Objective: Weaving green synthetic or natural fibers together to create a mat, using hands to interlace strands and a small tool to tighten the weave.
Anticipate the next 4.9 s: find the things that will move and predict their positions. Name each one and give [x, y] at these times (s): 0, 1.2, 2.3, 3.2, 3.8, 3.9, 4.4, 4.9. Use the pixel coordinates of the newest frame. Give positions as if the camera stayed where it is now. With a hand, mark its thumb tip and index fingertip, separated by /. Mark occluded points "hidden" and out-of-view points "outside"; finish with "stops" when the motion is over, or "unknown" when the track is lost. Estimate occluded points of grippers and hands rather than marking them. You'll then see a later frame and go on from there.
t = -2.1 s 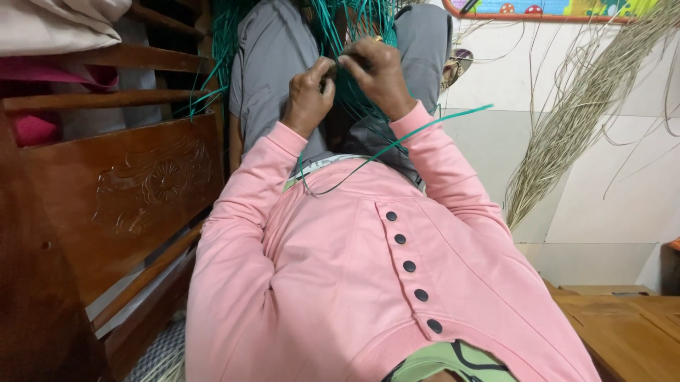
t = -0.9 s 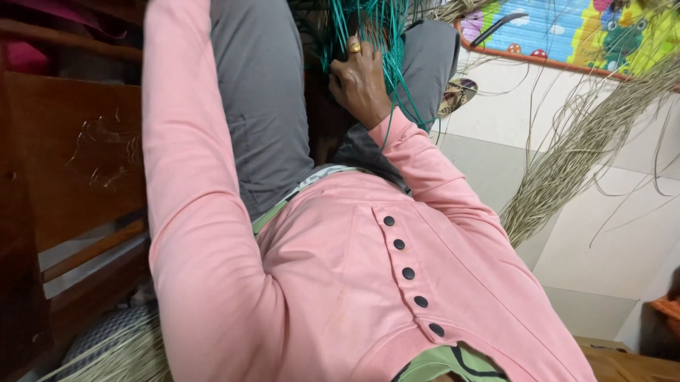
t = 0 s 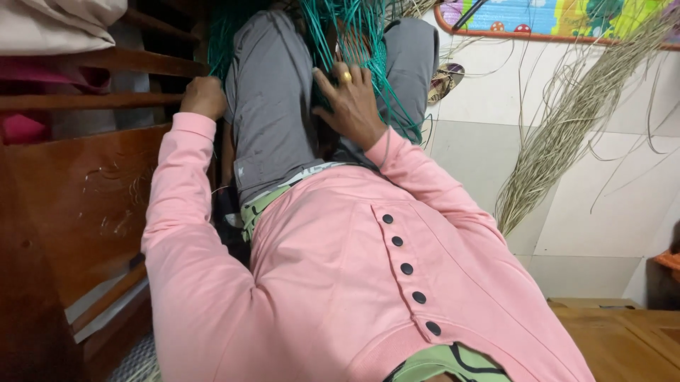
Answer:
green woven mat with loose strands: [361, 74] [353, 85] [353, 85] [354, 79] [357, 83] [357, 83] [353, 96] [353, 91]
left hand: [212, 93]/[214, 96] [219, 72]/[229, 61] [220, 156]/[228, 171] [341, 59]/[334, 25] [347, 53]/[349, 28] [345, 53]/[347, 27] [347, 73]/[355, 47] [352, 65]/[353, 60]
right hand: [319, 109]/[319, 72] [435, 80]/[435, 60] [392, 50]/[408, 19] [355, 94]/[361, 60] [352, 98]/[357, 66] [353, 99]/[356, 67] [360, 111]/[357, 86] [361, 101]/[368, 73]

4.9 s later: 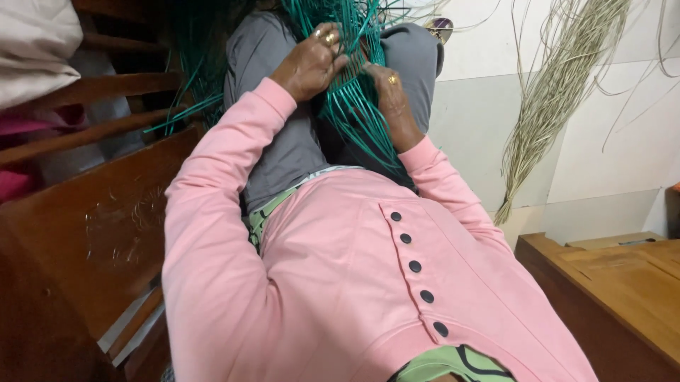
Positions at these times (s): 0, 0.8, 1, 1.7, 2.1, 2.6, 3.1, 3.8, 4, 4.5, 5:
left hand: [345, 59]/[346, 53] [347, 49]/[343, 44] [356, 69]/[352, 41] [358, 58]/[351, 46] [366, 61]/[352, 45] [350, 31]/[333, 6] [320, 97]/[321, 83] [326, 101]/[321, 91] [299, 101]/[282, 79] [222, 175]/[230, 177] [219, 185]/[229, 190]
right hand: [361, 97]/[364, 67] [350, 125]/[345, 104] [364, 108]/[356, 88] [370, 92]/[366, 79] [371, 91]/[368, 80] [357, 99]/[363, 64] [333, 103]/[325, 94] [336, 104]/[334, 97] [333, 87]/[339, 82] [334, 91]/[339, 86] [326, 88]/[333, 80]

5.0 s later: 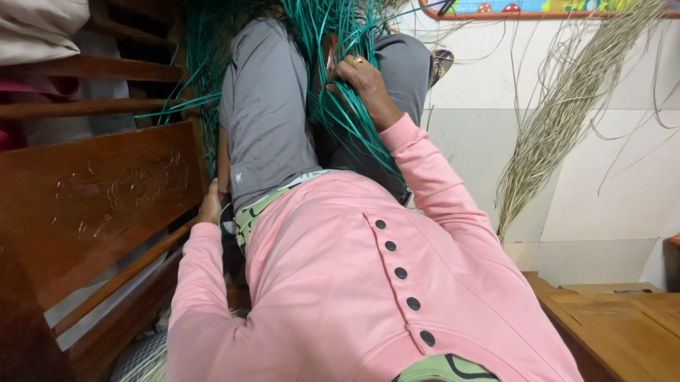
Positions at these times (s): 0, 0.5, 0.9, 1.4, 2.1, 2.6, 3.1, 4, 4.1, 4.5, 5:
green woven mat with loose strands: [342, 87] [346, 88] [342, 89] [344, 87] [342, 88] [344, 80] [347, 83] [350, 84] [350, 83] [351, 81] [368, 72]
left hand: [215, 179]/[224, 187] [219, 180]/[228, 194] [223, 180]/[231, 197] [223, 177]/[231, 189] [292, 113]/[283, 85] [343, 74]/[329, 46] [345, 69]/[328, 35] [358, 68]/[341, 40] [358, 63]/[342, 39] [354, 59]/[353, 39] [411, 61]/[410, 30]
right hand: [326, 87]/[333, 81] [329, 86]/[336, 80] [327, 84]/[335, 78] [328, 79]/[337, 73] [342, 80]/[348, 68] [357, 71]/[354, 62] [354, 69]/[361, 57] [370, 55]/[369, 42] [383, 46]/[379, 34] [369, 98]/[361, 91] [354, 73]/[356, 53]

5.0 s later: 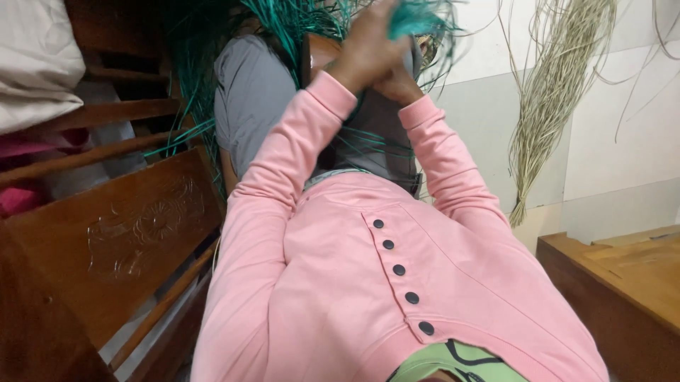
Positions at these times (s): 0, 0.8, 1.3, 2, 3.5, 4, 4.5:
green woven mat with loose strands: [367, 64] [347, 92] [347, 93] [348, 92] [347, 91] stops
left hand: [410, 45]/[404, 12] [316, 94]/[320, 88] [321, 93]/[323, 85] [323, 93]/[327, 80] [328, 82]/[330, 76] [328, 82]/[330, 74] [333, 80]/[335, 74]
right hand: [352, 67]/[351, 46] [328, 105]/[322, 96] [333, 104]/[326, 96] [332, 90]/[325, 80] [345, 93]/[338, 84] [344, 94]/[342, 83] [343, 84]/[342, 72]

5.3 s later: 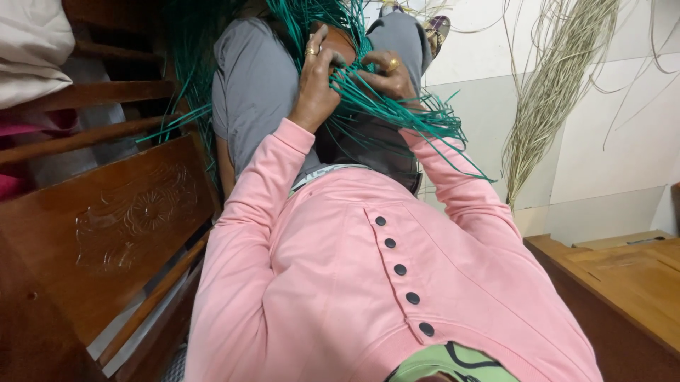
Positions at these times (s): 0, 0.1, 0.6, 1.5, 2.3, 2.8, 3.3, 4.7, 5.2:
left hand: [335, 74]/[337, 64] [334, 78]/[340, 60] [340, 75]/[343, 64] [340, 68]/[346, 62] [339, 69]/[347, 60] [340, 64]/[350, 58] [345, 58]/[346, 53] unknown
right hand: [353, 81]/[349, 71] [348, 70]/[349, 60] [356, 81]/[353, 69] [361, 76]/[357, 67] [358, 58]/[361, 55] [368, 66]/[363, 60] [371, 94]/[373, 73] [443, 115]/[438, 114] [506, 173]/[502, 173]

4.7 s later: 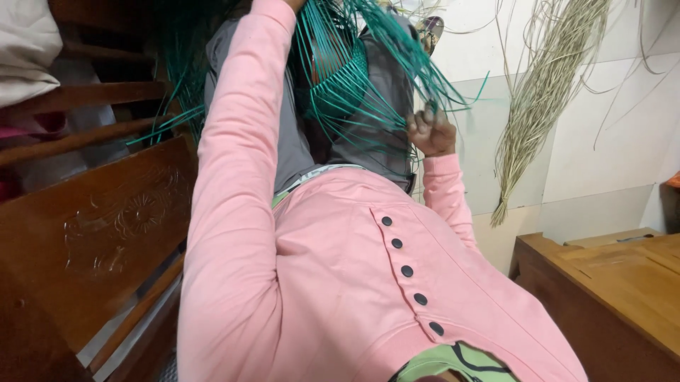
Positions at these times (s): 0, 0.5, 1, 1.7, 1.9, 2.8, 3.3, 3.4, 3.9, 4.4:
green woven mat with loose strands: [338, 85] [340, 82] [344, 87] [341, 77] [342, 76] [345, 80] [349, 66] [350, 78] [335, 86] [328, 87]
single long green strand: hidden hidden hidden hidden hidden [311, 73] [121, 101] [129, 102] [150, 138] [154, 133]
right hand: [439, 115]/[434, 115] [500, 174]/[496, 174] [474, 143]/[499, 139] [351, 52]/[361, 53] [359, 53]/[362, 54] [268, 124]/[269, 116] [327, 111]/[319, 98] [353, 80]/[359, 55] [344, 87]/[349, 65] [349, 86]/[344, 68]

